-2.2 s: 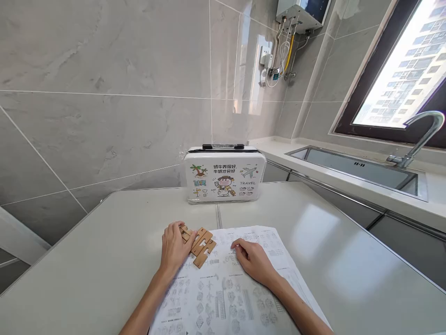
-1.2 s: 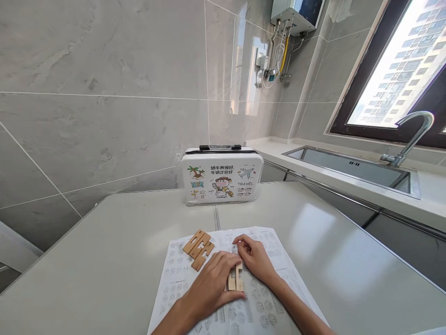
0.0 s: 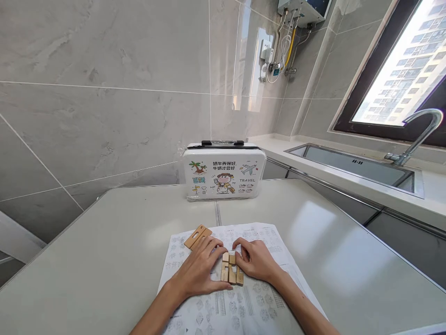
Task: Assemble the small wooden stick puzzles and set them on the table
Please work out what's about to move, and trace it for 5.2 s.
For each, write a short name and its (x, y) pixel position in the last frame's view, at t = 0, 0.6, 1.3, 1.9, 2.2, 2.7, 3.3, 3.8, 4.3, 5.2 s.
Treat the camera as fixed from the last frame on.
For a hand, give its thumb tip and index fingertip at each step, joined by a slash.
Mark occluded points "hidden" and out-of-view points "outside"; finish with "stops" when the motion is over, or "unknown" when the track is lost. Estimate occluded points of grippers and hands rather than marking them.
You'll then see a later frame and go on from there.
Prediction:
short notched wooden stick: (225, 267) (227, 266) (225, 259) (224, 257) (225, 256) (228, 258) (218, 247) (218, 245) (214, 241) (222, 248)
short notched wooden stick: (232, 269) (233, 271) (233, 271) (233, 271) (233, 271) (233, 271) (233, 272) (233, 256) (235, 247) (229, 246)
short notched wooden stick: (240, 273) (242, 269) (239, 247) (226, 250) (225, 253) (226, 251) (217, 239) (216, 238) (212, 235) (220, 241)
left hand: (231, 292)/(229, 255) (237, 286)/(231, 253) (235, 278)/(227, 248) (232, 269)/(223, 241) (233, 269)/(224, 243) (235, 275)/(228, 247) (230, 252)/(218, 236) (229, 251)/(217, 234) (225, 246)/(211, 230) (234, 258)/(221, 237)
right hand: (238, 255)/(233, 252) (239, 254)/(234, 248) (240, 236)/(236, 236) (233, 249)/(233, 244) (229, 255)/(233, 250) (230, 249)/(233, 247) (230, 261)/(231, 261) (232, 263)/(232, 250) (235, 250)/(238, 252) (233, 250)/(229, 245)

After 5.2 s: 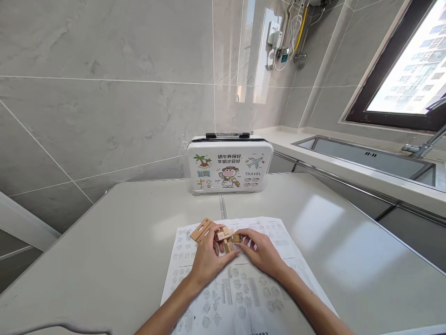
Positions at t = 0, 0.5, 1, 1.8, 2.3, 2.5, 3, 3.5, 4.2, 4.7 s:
short notched wooden stick: (227, 240) (229, 244) (230, 244) (240, 225) (265, 215) (266, 215) (271, 216) stops
short notched wooden stick: (234, 238) (232, 241) (229, 241) (240, 225) (266, 214) (268, 214) (273, 215) stops
short notched wooden stick: (225, 234) (226, 237) (227, 236) (240, 223) (265, 213) (266, 213) (271, 215) stops
flat wooden slat with slot: (200, 229) (200, 229) (200, 229) (200, 229) (207, 225) (210, 224) (211, 225) (216, 229) (216, 235) (215, 233)
flat notched wooden slat: (206, 232) (206, 232) (206, 232) (206, 232) (213, 227) (213, 227) (213, 229) (219, 236) (223, 244) (223, 244)
flat notched wooden slat: hidden hidden hidden hidden (216, 236) (216, 236) (217, 237) (226, 246) (223, 259) (224, 263)
left hand: (239, 250)/(226, 229) (242, 256)/(230, 230) (242, 258)/(230, 230) (235, 250)/(228, 224) (222, 240)/(217, 224) (222, 239)/(215, 223) (221, 239)/(214, 223) (223, 237)/(219, 225) (220, 236)/(214, 239) (215, 230)/(214, 238)
right hand: (238, 242)/(234, 238) (238, 245)/(232, 239) (239, 237)/(232, 233) (248, 224)/(246, 238) (264, 215)/(265, 218) (265, 215)/(266, 218) (270, 216)/(271, 215) (255, 219)/(253, 222) (232, 261)/(227, 250) (229, 271)/(234, 258)

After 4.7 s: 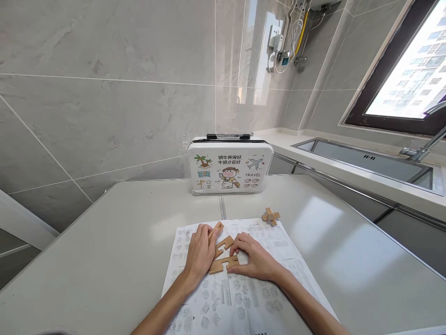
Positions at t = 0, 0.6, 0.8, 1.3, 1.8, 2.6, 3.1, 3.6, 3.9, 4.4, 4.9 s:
flat wooden slat with slot: (215, 233) (208, 223) (211, 223) (220, 226) (220, 229) (222, 230) (225, 231) (226, 231) (229, 231) (231, 232) (236, 226)
flat notched wooden slat: (224, 263) (227, 255) (232, 240) (234, 231) (234, 231) (235, 236) (235, 239) (236, 238) (236, 239) (234, 239) (237, 229)
left hand: (215, 230)/(214, 238) (205, 219)/(215, 224) (209, 221)/(215, 234) (222, 230)/(229, 233) (225, 238)/(222, 214) (222, 240)/(226, 218) (223, 243)/(228, 219) (228, 243)/(229, 219) (228, 242)/(232, 221) (229, 243)/(235, 224) (227, 247)/(226, 223)
right hand: (229, 272)/(233, 259) (231, 257)/(234, 256) (235, 241)/(239, 247) (240, 232)/(235, 231) (239, 234)/(234, 233) (236, 240)/(229, 241) (235, 241)/(229, 248) (235, 241)/(233, 250) (234, 241)/(231, 250) (232, 244)/(231, 251) (243, 229)/(237, 238)

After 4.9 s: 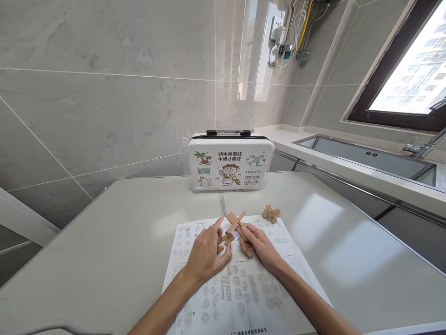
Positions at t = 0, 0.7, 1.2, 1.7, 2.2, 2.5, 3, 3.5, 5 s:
flat wooden slat with slot: (236, 222) (246, 214) (246, 214) (244, 216) (243, 216) (242, 217) (240, 219) (237, 226) (238, 233)
flat notched wooden slat: (225, 241) (223, 233) (219, 229) (220, 232) (221, 232) (205, 224) (215, 225) (225, 232) (226, 237)
flat notched wooden slat: (237, 226) (246, 217) (247, 217) (246, 219) (244, 219) (244, 220) (242, 222) (238, 236) (233, 243)
left hand: (227, 244)/(225, 220) (225, 234)/(223, 242) (224, 227)/(220, 236) (226, 228)/(217, 230) (225, 231)/(219, 231) (205, 216)/(208, 219) (218, 223)/(218, 232) (217, 225)/(223, 222) (217, 232)/(218, 229)
right hand: (242, 226)/(237, 235) (252, 218)/(245, 224) (252, 217)/(245, 223) (251, 218)/(245, 225) (249, 219)/(242, 226) (249, 219)/(242, 226) (247, 221)/(242, 230) (240, 232)/(240, 241) (236, 244)/(235, 249)

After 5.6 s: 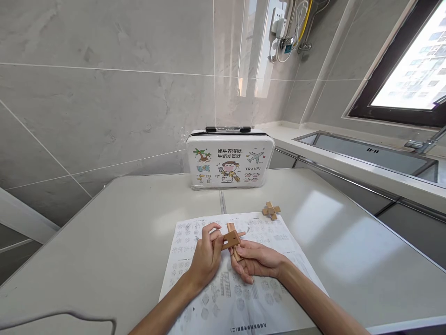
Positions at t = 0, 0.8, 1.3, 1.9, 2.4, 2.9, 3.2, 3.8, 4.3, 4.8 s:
flat wooden slat with slot: (240, 234) (241, 236) (241, 234) (228, 241) (228, 246) (233, 240) (234, 230) (253, 211) (258, 211) (258, 211)
flat notched wooden slat: (229, 240) (228, 239) (231, 240) (235, 238) (238, 243) (240, 237) (238, 227) (253, 211) (258, 212) (257, 213)
flat notched wooden slat: (235, 247) (235, 247) (237, 249) (235, 247) (235, 253) (237, 241) (236, 231) (253, 211) stops
left hand: (219, 234)/(220, 229) (220, 230)/(218, 230) (221, 229)/(223, 228) (227, 232)/(225, 247) (227, 236)/(228, 251) (231, 237)/(230, 251) (229, 232)/(235, 236) (231, 233)/(231, 230) (232, 235)/(232, 232) (232, 235)/(233, 235)
right hand: (237, 249)/(235, 255) (238, 252)/(236, 257) (240, 251)/(238, 257) (239, 252)/(238, 266) (240, 260)/(237, 275) (241, 244)/(243, 262) (241, 235)/(243, 247) (249, 215)/(247, 217) (253, 213)/(254, 214) (247, 216)/(246, 219)

